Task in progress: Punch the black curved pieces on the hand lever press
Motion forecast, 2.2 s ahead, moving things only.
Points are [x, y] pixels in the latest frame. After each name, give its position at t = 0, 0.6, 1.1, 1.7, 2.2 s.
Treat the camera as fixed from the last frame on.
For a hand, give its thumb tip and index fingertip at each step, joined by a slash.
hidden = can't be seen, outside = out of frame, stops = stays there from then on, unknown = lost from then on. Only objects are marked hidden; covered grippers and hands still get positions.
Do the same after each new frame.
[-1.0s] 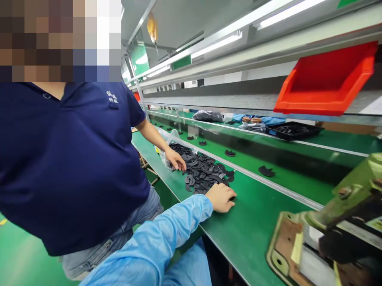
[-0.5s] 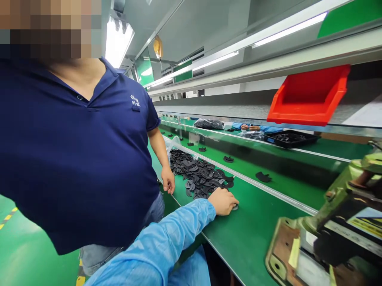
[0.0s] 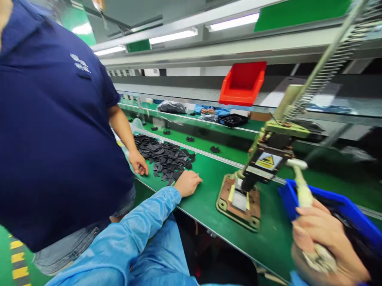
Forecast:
cream press lever handle: [305, 199] [307, 208] [306, 208] [330, 177] [351, 151]
left hand: [199, 183]/[202, 182] [197, 203]/[200, 197] [214, 215]/[212, 206] [210, 219]/[210, 213] [211, 221]/[213, 218]
right hand: [294, 224]/[297, 235] [296, 231]/[298, 242] [284, 220]/[292, 231] unknown

